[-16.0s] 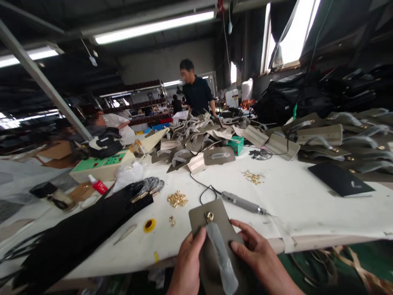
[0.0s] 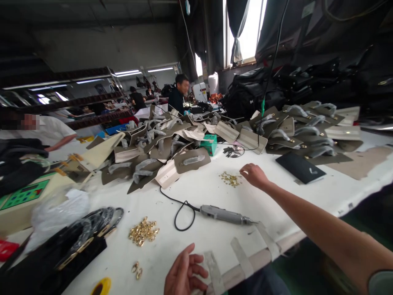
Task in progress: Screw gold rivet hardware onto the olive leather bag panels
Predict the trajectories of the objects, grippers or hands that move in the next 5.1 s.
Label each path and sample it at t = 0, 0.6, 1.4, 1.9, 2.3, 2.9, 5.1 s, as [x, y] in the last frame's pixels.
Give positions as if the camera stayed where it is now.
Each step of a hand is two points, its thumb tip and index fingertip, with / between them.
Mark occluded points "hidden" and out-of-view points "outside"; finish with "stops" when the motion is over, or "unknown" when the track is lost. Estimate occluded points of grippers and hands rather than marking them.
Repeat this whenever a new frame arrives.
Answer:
right hand: [242, 174]/[241, 176] [241, 177]/[241, 179] [245, 173]/[244, 174] [245, 172]/[241, 169] [243, 174]/[241, 170] [246, 171]/[244, 167] [229, 171]/[225, 173]

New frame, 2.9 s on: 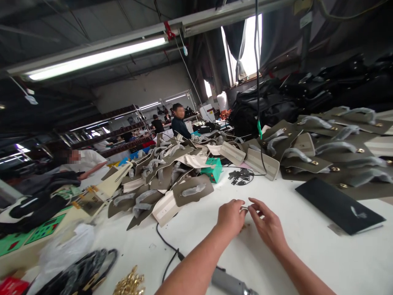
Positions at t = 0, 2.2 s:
right hand: [250, 208]/[249, 201] [233, 203]/[229, 205]

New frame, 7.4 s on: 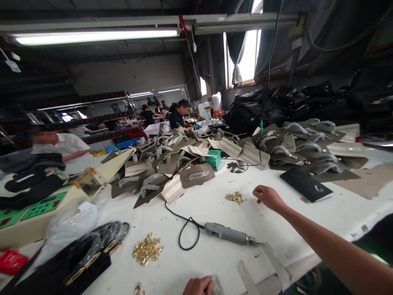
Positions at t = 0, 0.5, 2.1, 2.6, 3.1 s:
right hand: [256, 193]/[255, 196] [263, 200]/[263, 203] [255, 189]/[254, 191] [268, 199]/[267, 203] [267, 204]/[267, 206]

